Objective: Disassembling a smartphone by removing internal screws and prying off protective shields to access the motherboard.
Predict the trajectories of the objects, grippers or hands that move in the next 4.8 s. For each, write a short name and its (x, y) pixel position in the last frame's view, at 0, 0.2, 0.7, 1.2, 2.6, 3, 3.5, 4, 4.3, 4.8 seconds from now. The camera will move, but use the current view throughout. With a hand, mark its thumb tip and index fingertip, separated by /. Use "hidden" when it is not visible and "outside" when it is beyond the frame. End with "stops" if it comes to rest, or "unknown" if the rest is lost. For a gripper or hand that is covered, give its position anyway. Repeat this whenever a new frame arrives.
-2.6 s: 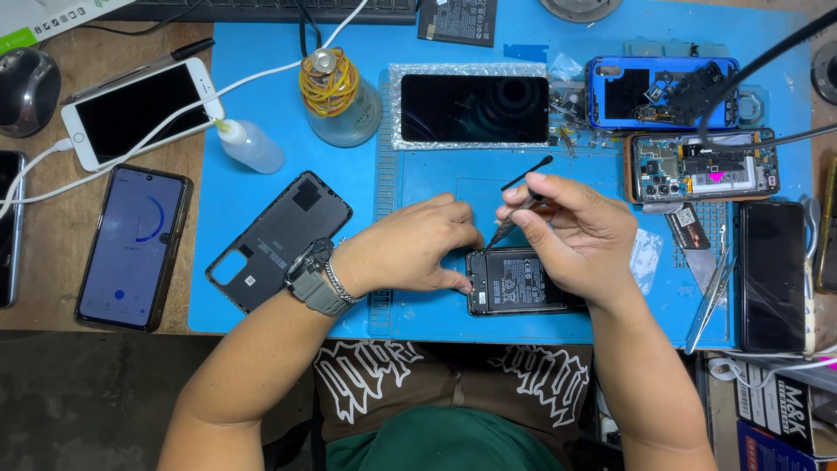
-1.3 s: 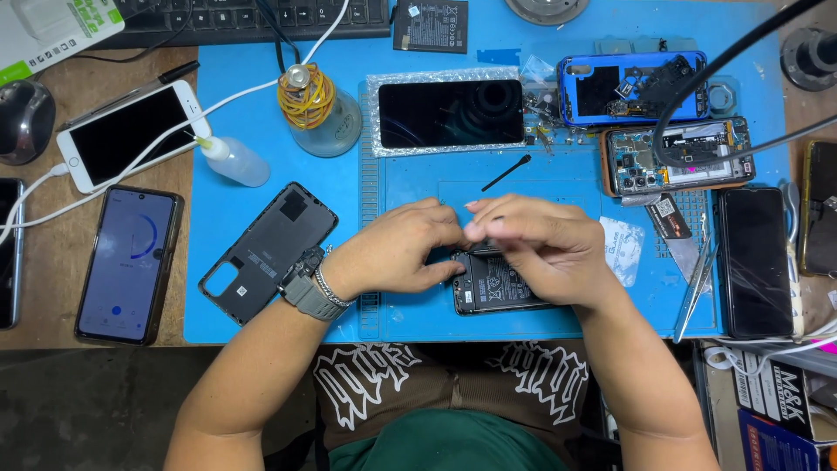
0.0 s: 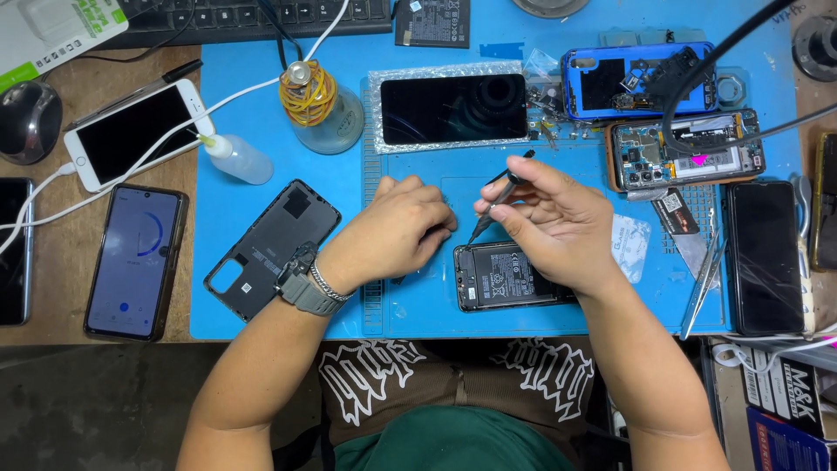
silver precision screwdriver: (494, 205) (490, 207) (469, 243) (475, 243) (488, 224) hidden hidden hidden (475, 262) (499, 231)
left hand: (446, 233)/(441, 235) (442, 234)/(443, 235) (452, 257)/(452, 246) (460, 264)/(457, 253) (443, 236)/(438, 240) (438, 223)/(442, 226) (450, 281)/(460, 271) (455, 280)/(456, 275) (457, 282)/(456, 276) (462, 277)/(451, 276)
right hand: (497, 212)/(514, 157) (488, 217)/(502, 169) (472, 260)/(477, 244) (474, 248)/(477, 237) (482, 238)/(486, 193) (469, 284)/(466, 271) (480, 272)/(476, 262) (479, 279)/(478, 266) (481, 274)/(479, 266) (496, 241)/(499, 202)

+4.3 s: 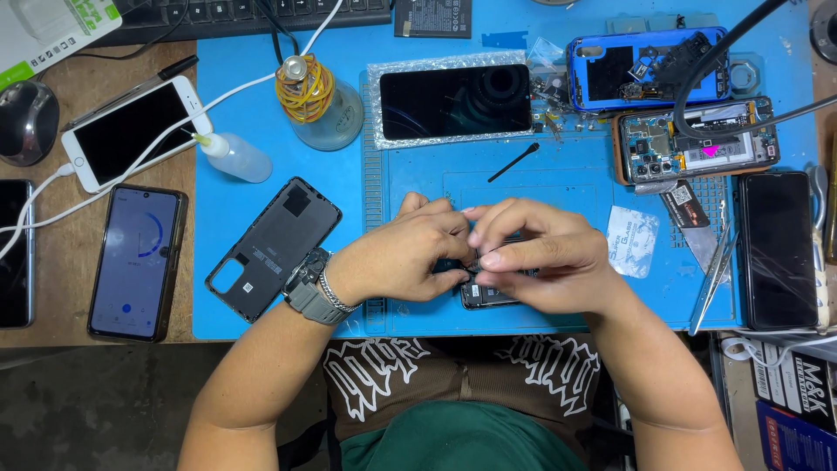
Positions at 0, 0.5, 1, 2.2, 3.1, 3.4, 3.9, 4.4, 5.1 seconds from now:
silver precision screwdriver: (479, 259) (503, 227) (495, 239) hidden hidden hidden (492, 242) hidden hidden
left hand: (461, 278)/(460, 271) (466, 273)/(454, 271) (443, 223)/(432, 226) (463, 279)/(469, 273) (470, 279)/(468, 272) (474, 282)/(474, 273) (449, 246)/(443, 245) (448, 234)/(449, 237) (459, 294)/(457, 283)
right hand: (485, 270)/(482, 263) (500, 236)/(502, 196) (488, 249)/(486, 219) (485, 285)/(485, 273) (501, 271)/(492, 273) (497, 269)/(490, 265) (487, 254)/(490, 221) (474, 303)/(476, 307) (486, 285)/(477, 290)

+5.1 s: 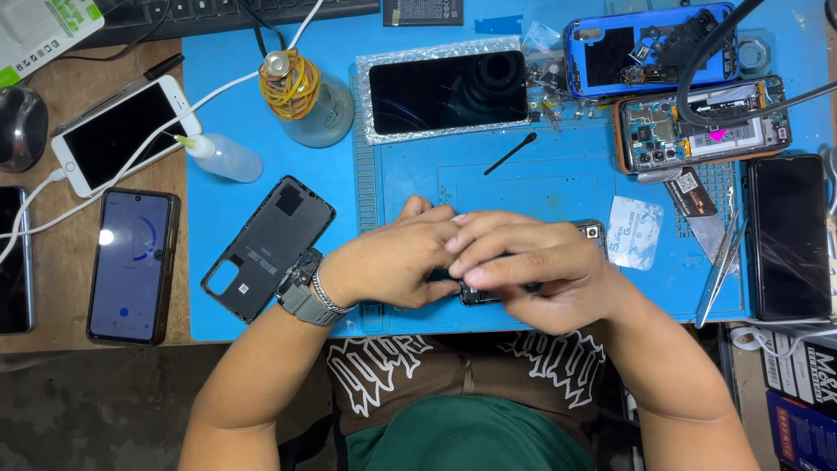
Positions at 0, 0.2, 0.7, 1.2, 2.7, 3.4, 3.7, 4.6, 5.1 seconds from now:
black smartphone with back cover removed: (532, 263) (530, 264) (523, 270) (516, 268) (532, 261) (519, 266) (519, 266) (538, 261) (534, 260)
silver precision screwdriver: hidden hidden (480, 258) (469, 268) hidden (479, 278) (485, 311) hidden hidden
left hand: (456, 290)/(454, 280) (459, 289)/(456, 278) (462, 282)/(456, 279) (434, 228)/(428, 230) (464, 300)/(465, 292) (436, 235)/(428, 234) (440, 227)/(433, 230) (470, 312)/(466, 298) (473, 315)/(469, 301)
right hand: (480, 284)/(469, 290) (482, 283)/(468, 285) (492, 264)/(489, 238) (476, 274)/(466, 253) (484, 293)/(473, 302) (484, 281)/(472, 267) (487, 334)/(477, 341) (496, 319)/(484, 334) (502, 312)/(488, 327)

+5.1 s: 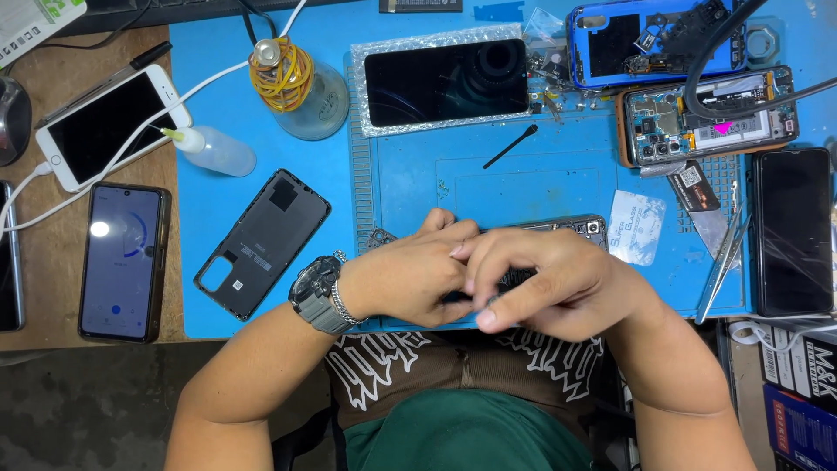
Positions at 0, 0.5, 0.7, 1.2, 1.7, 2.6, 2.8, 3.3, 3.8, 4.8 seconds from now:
black smartphone with back cover removed: (534, 256) (537, 259) (533, 259) (533, 259) (544, 259) (549, 275) (544, 253) (589, 260) (791, 419) (823, 404)
silver precision screwdriver: hidden (537, 238) (553, 182) (645, 196) (645, 258) (663, 255) stops
left hand: (472, 312)/(468, 298) (473, 292)/(466, 291) (437, 228)/(440, 230) (463, 245)/(469, 224) (538, 307)/(528, 221) (570, 247)/(546, 175) (480, 93)/(482, 93) (488, 135)/(482, 144) outside outside
right hand: (501, 311)/(487, 328) (553, 236)/(576, 189) (565, 180)/(597, 117) (650, 191)/(690, 129) (660, 214)/(696, 183) (512, 328)/(536, 225) (514, 321)/(532, 224) (544, 326)/(591, 231) (703, 429)/(783, 381) (740, 413)/(829, 377)

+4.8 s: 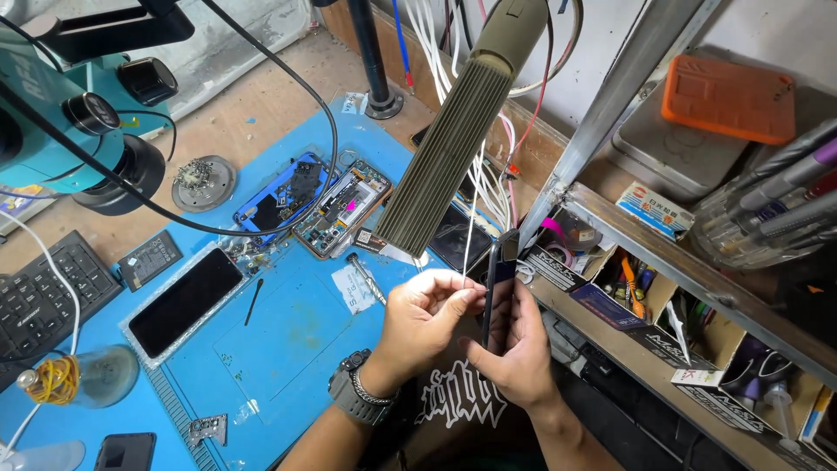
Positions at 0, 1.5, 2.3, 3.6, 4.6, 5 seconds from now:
black smartphone with back cover removed: (500, 294) (356, 322) (247, 381) (289, 341) (277, 351) (281, 346)
left hand: (472, 293)/(475, 290) (318, 341)/(319, 346) (205, 408)/(206, 418) (185, 411)/(186, 415) outside/(179, 463) (171, 438)/(157, 410)
right hand: (464, 339)/(501, 276) (369, 367)/(383, 289) (277, 423)/(268, 339) (306, 389)/(297, 314) (300, 395)/(286, 318) (307, 394)/(297, 315)

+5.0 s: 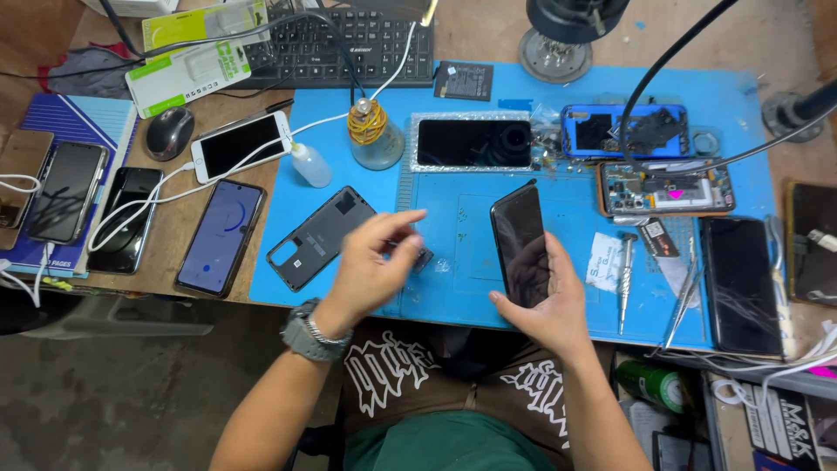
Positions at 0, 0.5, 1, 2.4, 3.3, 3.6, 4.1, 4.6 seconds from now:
black smartphone with back cover removed: (522, 247) (521, 251) (520, 251) (531, 254) (560, 263) (560, 263) (557, 267) (529, 258)
left hand: (417, 240)/(427, 212) (496, 244)/(506, 196) (497, 240)/(507, 197) (508, 289)/(510, 277) (508, 321)/(516, 316) (507, 323)/(517, 315) (507, 323)/(524, 304) (495, 309)/(494, 264)
right hand: (497, 297)/(548, 235) (488, 299)/(537, 233) (489, 301)/(537, 236) (499, 288)/(536, 239) (525, 278)/(553, 260) (531, 272)/(553, 255) (546, 268)/(545, 254) (493, 291)/(529, 255)

